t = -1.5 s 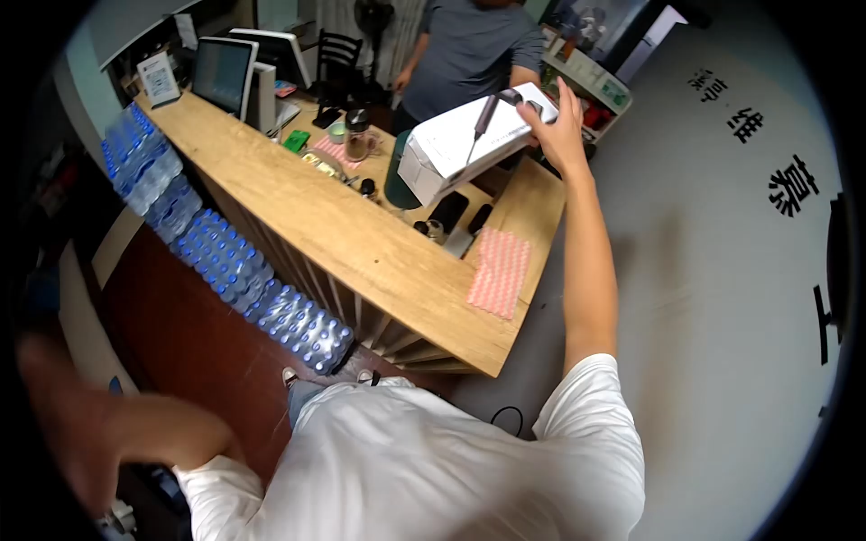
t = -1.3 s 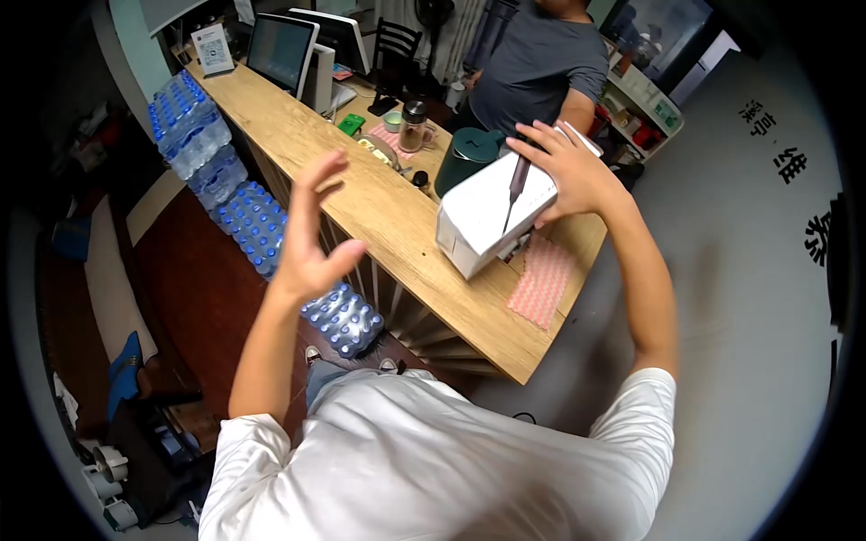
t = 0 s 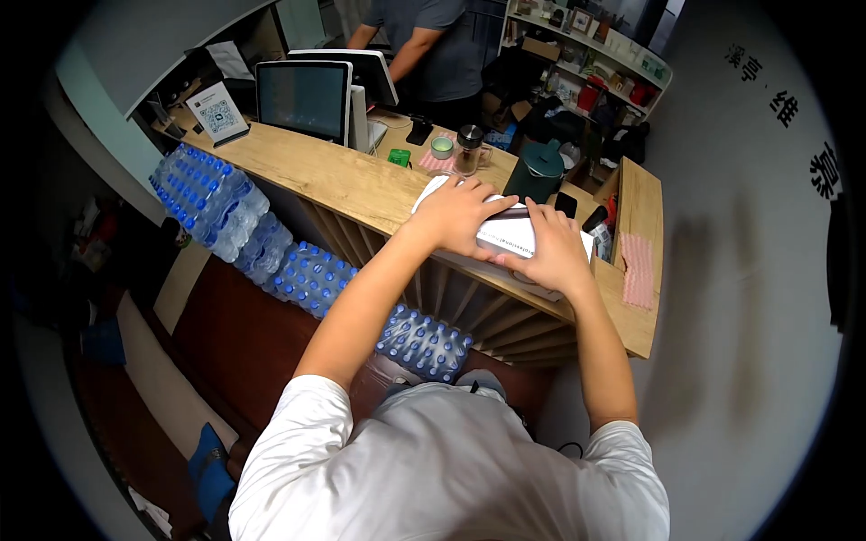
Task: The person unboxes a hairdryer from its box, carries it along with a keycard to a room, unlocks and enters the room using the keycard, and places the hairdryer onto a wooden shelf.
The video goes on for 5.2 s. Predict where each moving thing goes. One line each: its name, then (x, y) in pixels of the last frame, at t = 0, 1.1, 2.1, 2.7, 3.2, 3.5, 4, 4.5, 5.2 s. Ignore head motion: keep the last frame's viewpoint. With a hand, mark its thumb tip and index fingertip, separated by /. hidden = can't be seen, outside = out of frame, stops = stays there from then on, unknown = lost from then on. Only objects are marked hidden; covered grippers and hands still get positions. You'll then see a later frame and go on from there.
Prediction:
white hairdryer box: (501, 233) (520, 239) (265, 406) (186, 366) (146, 340) (154, 320) (140, 315) (124, 283) (115, 298)
smartphone with dangling tag: hidden (405, 150) (357, 203) (186, 273) (150, 265) (144, 300) (134, 282) (171, 195) (99, 233)
left hand: (492, 254)/(512, 199) (495, 253)/(516, 197) (259, 433)/(263, 411) (173, 385)/(190, 371) (146, 329)/(166, 321) (136, 328)/(156, 319) (126, 328)/(143, 315) (114, 305)/(121, 282) (114, 313)/(128, 288)
right hand: (503, 260)/(534, 201) (488, 135)/(469, 98) (395, 221)/(372, 185) (204, 301)/(210, 257) (162, 279)/(166, 255) (146, 322)/(165, 293) (142, 305)/(151, 268) (182, 206)/(186, 177) (109, 286)/(105, 259)

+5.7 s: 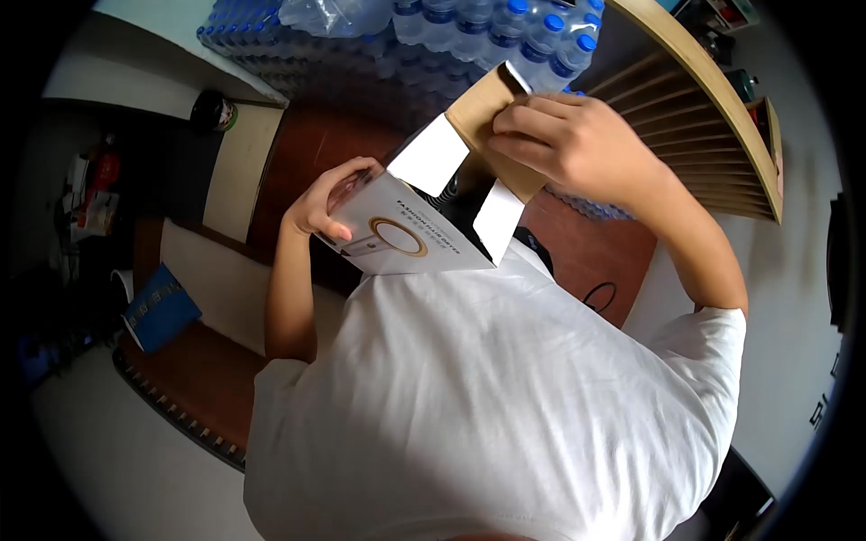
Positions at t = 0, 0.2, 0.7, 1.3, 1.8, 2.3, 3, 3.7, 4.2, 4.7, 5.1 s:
white hairdryer box: (422, 203) (434, 202) (421, 170) (432, 148) (417, 170) (432, 183) (458, 202) (481, 202) (461, 194) (420, 197) (410, 214)
gray hairdryer with purple ring: (457, 196) (472, 198) (484, 168) (508, 108) (475, 164) (434, 193) (425, 222) (448, 207) hidden hidden hidden
left hand: (350, 239)/(380, 166) (358, 240)/(382, 162) (353, 231)/(352, 151) (357, 213)/(357, 115) (342, 219)/(359, 139) (341, 224)/(380, 144) (385, 196)/(410, 100) (393, 151)/(427, 100) (442, 248)/(468, 124) (450, 212)/(475, 115) (467, 200)/(469, 138)
right hand: (530, 153)/(511, 139) (492, 229)/(500, 209) (446, 166)/(434, 142) (514, 105)/(526, 88) (511, 180)/(537, 162) (469, 247)/(480, 220) (496, 293)/(516, 295) (530, 281)/(549, 273) (510, 214)/(512, 204) (490, 217)/(455, 202) (444, 181)/(420, 179)

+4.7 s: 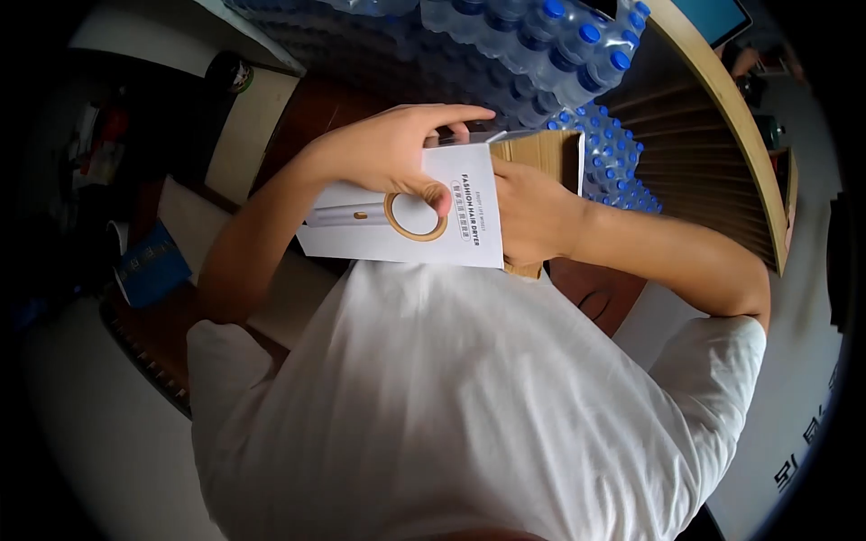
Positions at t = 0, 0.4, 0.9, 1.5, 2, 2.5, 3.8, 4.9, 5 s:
white hairdryer box: (413, 203) (403, 215) (416, 205) (434, 219) (437, 217) (425, 214) (505, 225) (708, 281) (731, 261)
gray hairdryer with purple ring: hidden hidden hidden (555, 232) (605, 244) (610, 265) (740, 340) (716, 434) (722, 432)
clear plastic bag with white foam wrap: hidden hidden hidden hidden (551, 219) (556, 237) (745, 303) (733, 424) (733, 424)
left hand: (442, 225)/(487, 121) (463, 213)/(477, 143) (451, 220)/(489, 146) (447, 239)/(516, 156) (446, 243)/(512, 162) (443, 239)/(489, 177) (446, 238)/(524, 159) (702, 309)/(720, 269) (732, 273)/(738, 240)
right hand: (485, 233)/(450, 211) (443, 184)/(419, 178) (450, 230)/(438, 202) (568, 258)/(560, 211) (629, 286)/(629, 245) (652, 315)/(656, 277) (651, 408)/(672, 330) (686, 443)/(702, 415) (688, 442)/(702, 415)

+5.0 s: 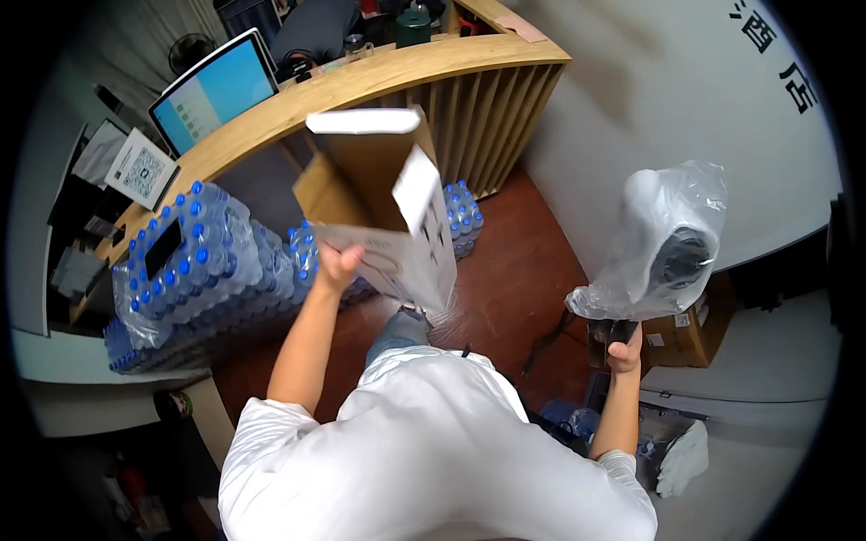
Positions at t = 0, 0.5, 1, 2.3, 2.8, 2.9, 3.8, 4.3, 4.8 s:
white hairdryer box: (386, 216) (363, 24) (373, 32) stops
gray hairdryer with purple ring: (656, 270) (641, 206) (625, 180) (382, 184) (358, 207) (368, 193) (553, 118) (550, 98) (548, 99)
clear plastic bag with white foam wrap: (659, 243) (646, 170) (623, 145) (313, 159) (244, 153) (242, 147) outside outside outside
left hand: (356, 249)/(350, 211) outside (364, 16)/outside (253, 145)/(254, 136) (215, 145)/(228, 142) (210, 137)/(224, 130) outside outside outside
right hand: (613, 349)/(612, 294) (589, 263)/(601, 221) (576, 237)/(578, 201) (454, 216)/(423, 183) (414, 253)/(396, 228) (407, 252)/(393, 225) (515, 180)/(526, 154) (528, 139)/(521, 128) (532, 141)/(528, 126)

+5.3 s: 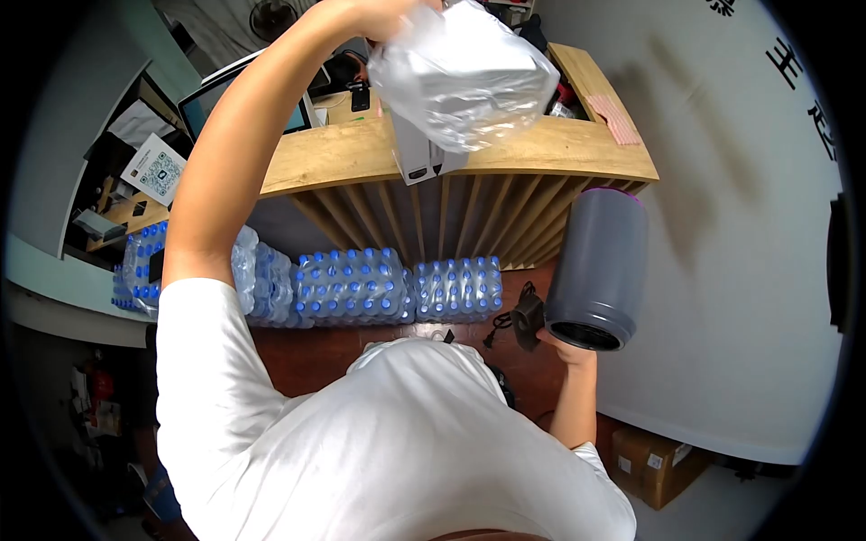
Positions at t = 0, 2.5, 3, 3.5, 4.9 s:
gray hairdryer with purple ring: (597, 273) hidden (621, 210) (553, 183) (169, 445)

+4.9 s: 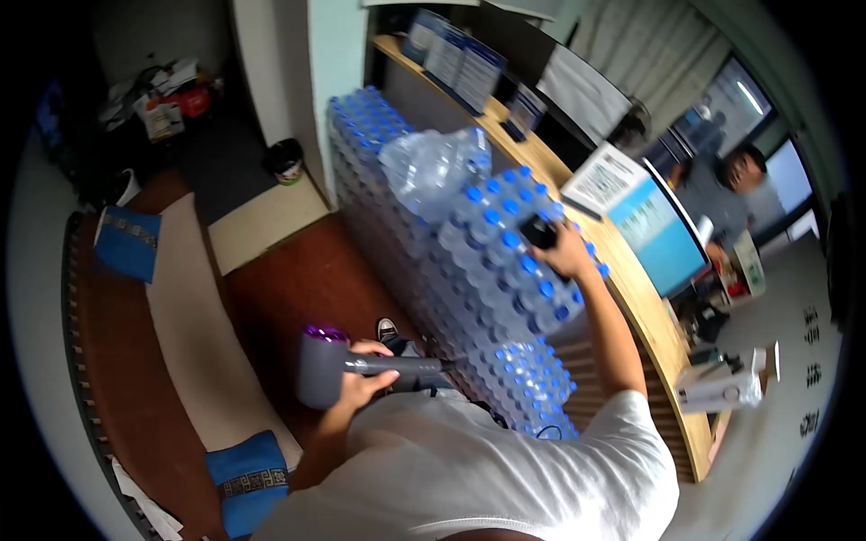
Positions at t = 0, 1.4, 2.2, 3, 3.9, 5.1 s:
smartphone with dangling tag: (541, 235) (162, 51) (126, 52) (71, 94) (51, 142) hidden
gray hairdryer with purple ring: (338, 365) (147, 81) (119, 83) (70, 130) (45, 167) hidden
glass door with long metal handle: hidden hidden (85, 86) (49, 131) (42, 166) hidden
glass door with long metal handle: hidden hidden (98, 73) (66, 89) (76, 109) hidden
left hand: (398, 374)/(388, 356) (155, 75)/(163, 71) (129, 75)/(128, 74) (78, 121)/(77, 125) (48, 162)/(47, 165) unknown
right hand: (533, 253)/(552, 224) (181, 60)/(177, 79) (130, 70)/(130, 74) (67, 113)/(67, 114) (50, 140)/(48, 145) unknown

